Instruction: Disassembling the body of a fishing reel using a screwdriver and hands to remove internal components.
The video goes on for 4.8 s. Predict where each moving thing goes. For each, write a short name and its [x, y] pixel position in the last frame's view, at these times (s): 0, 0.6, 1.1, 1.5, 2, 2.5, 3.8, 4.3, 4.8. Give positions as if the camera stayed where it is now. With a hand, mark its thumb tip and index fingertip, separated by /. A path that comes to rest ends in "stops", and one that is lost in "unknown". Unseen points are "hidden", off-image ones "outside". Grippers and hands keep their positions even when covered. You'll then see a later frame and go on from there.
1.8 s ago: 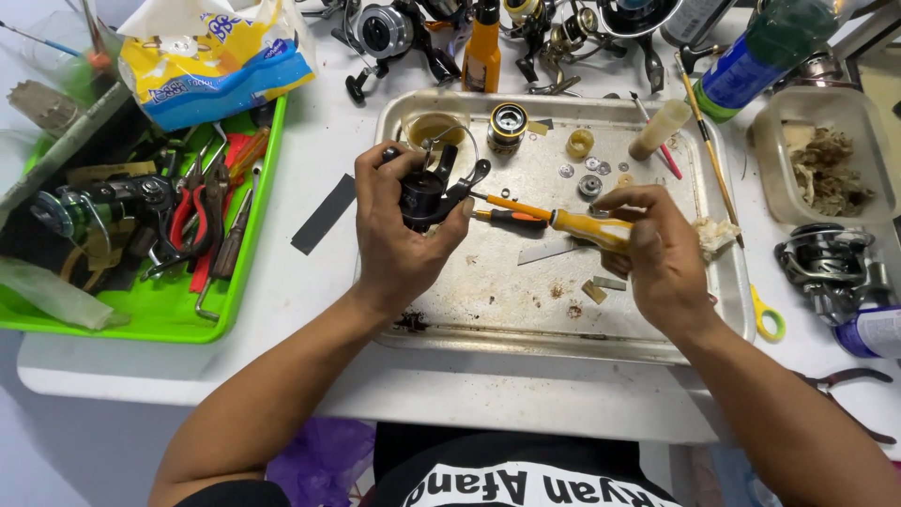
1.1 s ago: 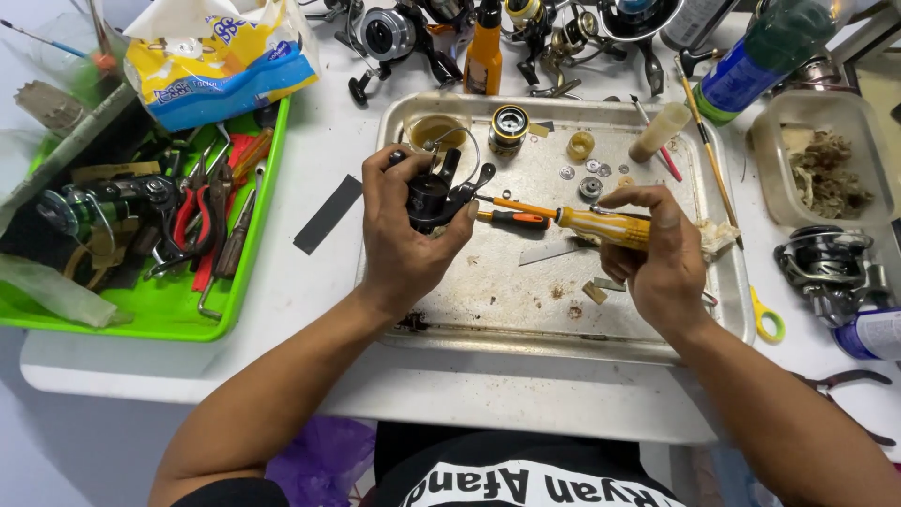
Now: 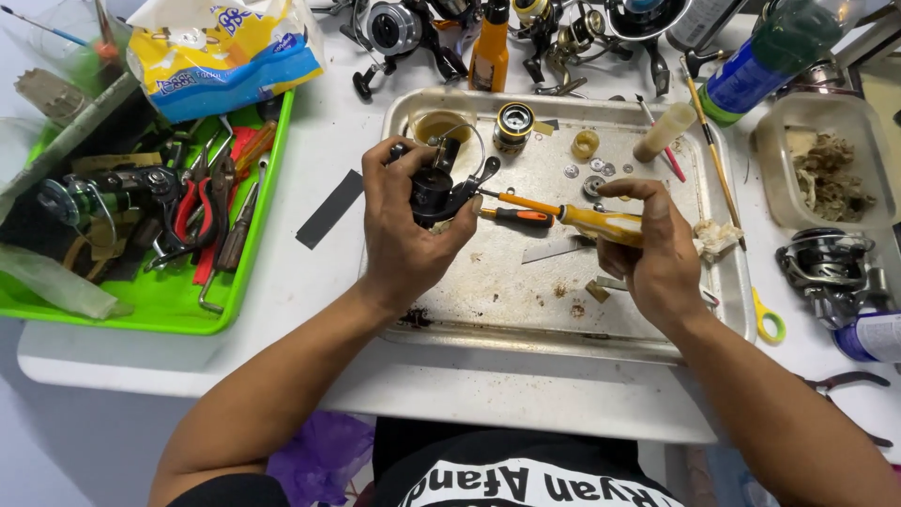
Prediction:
black fishing reel body: [435, 193] [438, 193] [440, 196] [445, 203] [479, 268] [480, 265] [373, 178] [382, 174] [389, 176]
yellow and white screwdriver: [584, 218] [591, 208] [616, 198] [646, 192] [623, 204] [707, 191] [615, 287] [618, 268] [681, 198]
left hand: [477, 200]/[433, 153] [478, 205]/[436, 157] [479, 208]/[441, 156] [484, 222]/[451, 155] [492, 320]/[517, 173] [498, 312]/[525, 186] [393, 215]/[364, 65] [402, 212]/[379, 70] [412, 216]/[391, 74]
right hand: [665, 201]/[608, 190] [660, 199]/[619, 183] [651, 219]/[663, 183] [685, 189]/[687, 165] [663, 223]/[667, 191] [752, 162]/[754, 141] [479, 324]/[489, 320] [503, 301]/[503, 304] [535, 193]/[535, 177]

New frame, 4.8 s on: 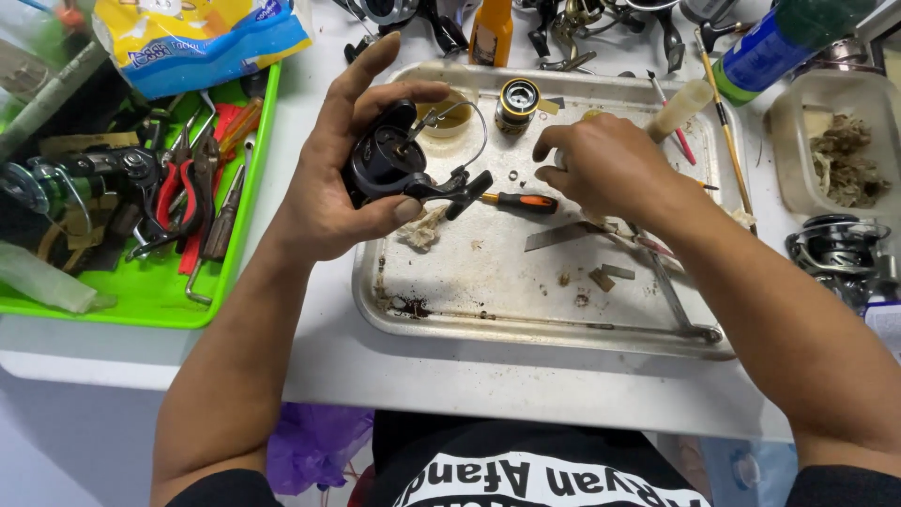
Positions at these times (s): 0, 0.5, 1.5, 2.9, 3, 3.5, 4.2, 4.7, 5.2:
black fishing reel body: [390, 161] [394, 161] [470, 218] [474, 223] [475, 223] [478, 234] [477, 231] [465, 211] [460, 209]
yellow and white screwdriver: [697, 183] [662, 200] [573, 244] [655, 201] [661, 197] [667, 196] [661, 198] [575, 240] [577, 234]
left hand: [415, 205]/[391, 43] [420, 201]/[399, 54] [502, 256]/[508, 161] [507, 263]/[513, 194] [508, 263]/[513, 196] [511, 280]/[514, 211] [513, 274]/[517, 210] [511, 244]/[497, 174] [504, 230]/[486, 178]
right hand: [542, 177]/[542, 159] [527, 191]/[535, 186] [522, 255]/[517, 246] [524, 257]/[535, 248] [523, 256]/[537, 247] [528, 266]/[537, 264] [531, 265]/[537, 261] [537, 230]/[512, 239] [535, 222]/[510, 236]

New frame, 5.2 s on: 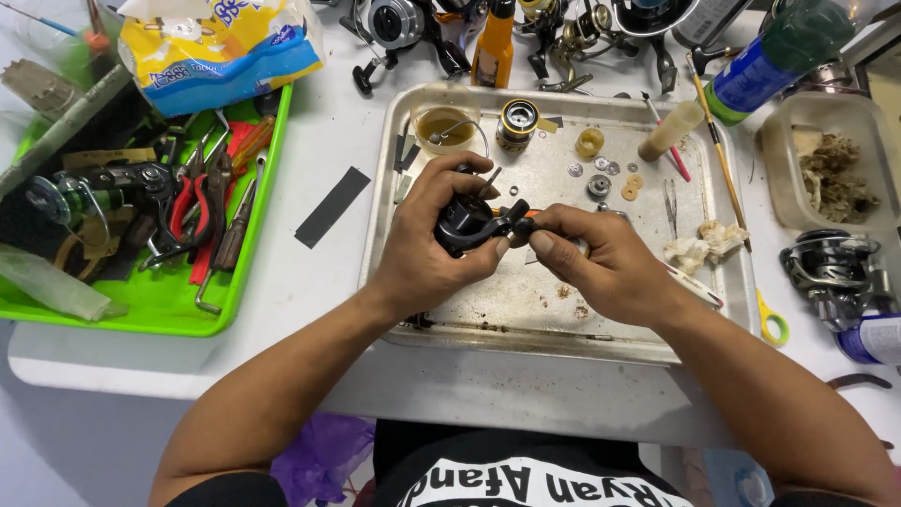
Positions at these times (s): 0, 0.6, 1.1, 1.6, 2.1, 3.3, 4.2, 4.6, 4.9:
black fishing reel body: [466, 223] [462, 220] [447, 205] [418, 175] [422, 181] [427, 187] [411, 184] [437, 198] [443, 200]
yellow and white screwdriver: [577, 246] [571, 279] [618, 254] [617, 181] [666, 195] [612, 194] [866, 202] outside outside
small black reel cover piece: [522, 228] [511, 272] [572, 199] [583, 171] [542, 161] [543, 174] stops
black and gold reel spool: [517, 123] [517, 123] [517, 123] [517, 123] [517, 123] [517, 123] [570, 113] [781, 141] [769, 155]
left hand: [508, 243]/[490, 193] [500, 239]/[483, 201] [484, 219]/[470, 162] [441, 185]/[426, 124] [452, 191]/[434, 126] [450, 190]/[441, 136] [423, 194]/[420, 111] [424, 188]/[447, 133] [428, 187]/[452, 139]
right hand: [537, 235]/[513, 249] [527, 270]/[501, 278] [595, 172]/[581, 241] [581, 181]/[585, 170] [552, 174]/[551, 162] [569, 209]/[575, 195] [553, 142]/[576, 107] [762, 159]/[804, 133] [766, 169]/[769, 137]

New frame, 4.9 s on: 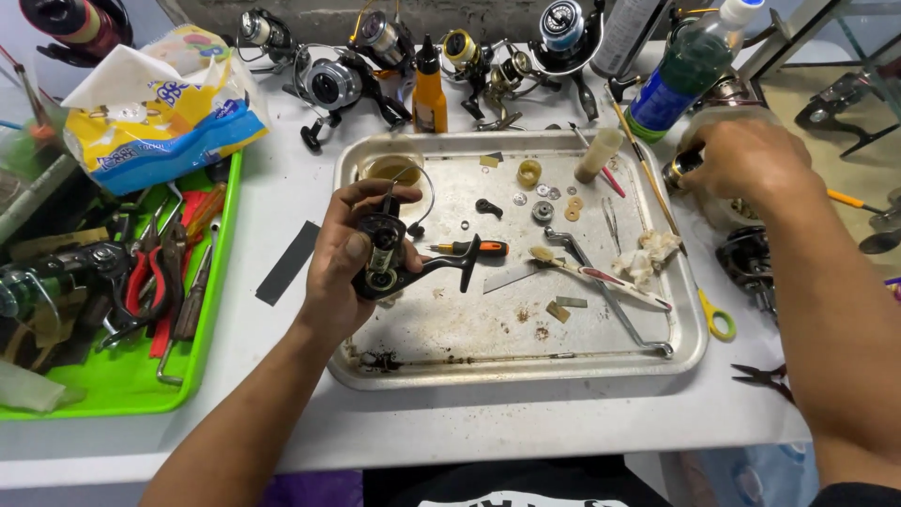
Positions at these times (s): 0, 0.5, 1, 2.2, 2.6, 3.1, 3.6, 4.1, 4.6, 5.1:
black fishing reel body: [383, 249] [409, 253] [424, 259] [411, 251] [407, 250] [411, 252] [414, 247] [406, 254] stops
yellow and white screwdriver: [845, 199] [639, 189] [532, 268] [590, 261] [563, 275] [551, 272] [546, 250] stops
black and gold reel spool: [683, 169] [677, 173] [667, 180] stops
left hand: [363, 240]/[387, 191] [420, 267]/[403, 193] [440, 284]/[417, 196] [430, 275]/[400, 183] [430, 274]/[389, 179] [415, 266]/[389, 182] [395, 222]/[398, 199] [404, 234]/[393, 203] [417, 249]/[398, 195] [417, 250]/[398, 194]
right hand: [686, 181]/[684, 151] [573, 206]/[574, 164] [478, 274]/[479, 248] [646, 233]/[633, 220] [621, 275]/[606, 258] [607, 280]/[591, 257] [602, 248]/[590, 240] [597, 245]/[583, 232] stops

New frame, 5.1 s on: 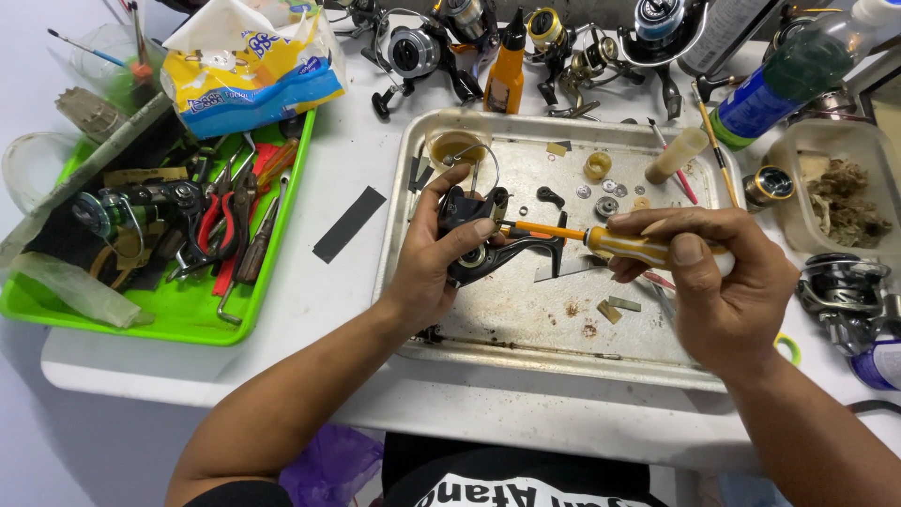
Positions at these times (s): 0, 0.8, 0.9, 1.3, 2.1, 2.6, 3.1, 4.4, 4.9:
black fishing reel body: [470, 228] [468, 227] [462, 219] [438, 197] [442, 205] [439, 204] [443, 204] [439, 214] [442, 219]
yellow and white screwdriver: [617, 242] [613, 247] [608, 246] [575, 259] [571, 265] [569, 266] [557, 253] [572, 253] [596, 245]
left hand: [486, 226]/[468, 169] [486, 230]/[466, 167] [486, 231]/[457, 162] [455, 213]/[426, 138] [464, 222]/[438, 147] [461, 222]/[438, 150] [467, 220]/[440, 149] [476, 231]/[414, 154] [483, 237]/[423, 163]
right hand: [680, 242]/[663, 234] [677, 253]/[656, 238] [658, 252]/[639, 238] [589, 283]/[569, 248] [578, 289]/[561, 247] [575, 290]/[559, 244] [575, 264]/[556, 243] [592, 244]/[569, 255] [665, 213]/[648, 190]

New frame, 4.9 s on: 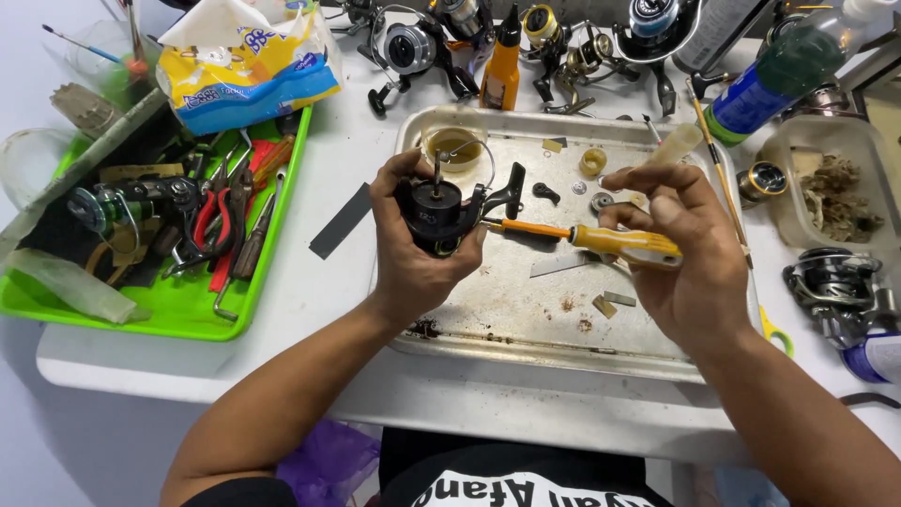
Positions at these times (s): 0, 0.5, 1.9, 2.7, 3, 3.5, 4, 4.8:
black fishing reel body: [438, 213] [429, 206] [432, 208] [432, 209] [433, 209] [428, 197] [494, 290] [499, 302]
yellow and white screwdriver: [591, 238] [584, 216] [583, 219] [582, 214] [592, 211] [656, 211] [673, 189] [614, 256]
left hand: [480, 231]/[419, 157] [471, 222]/[409, 152] [475, 225]/[407, 153] [474, 226]/[404, 153] [478, 228]/[407, 151] [456, 217]/[419, 139] [511, 308]/[544, 250] [517, 339]/[559, 256]
right hand: [658, 205]/[643, 184] [631, 202]/[623, 175] [636, 193]/[610, 182] [640, 201]/[618, 179] [629, 223]/[621, 193] [682, 178]/[662, 186] [725, 154]/[691, 161] [567, 277]/[569, 242]

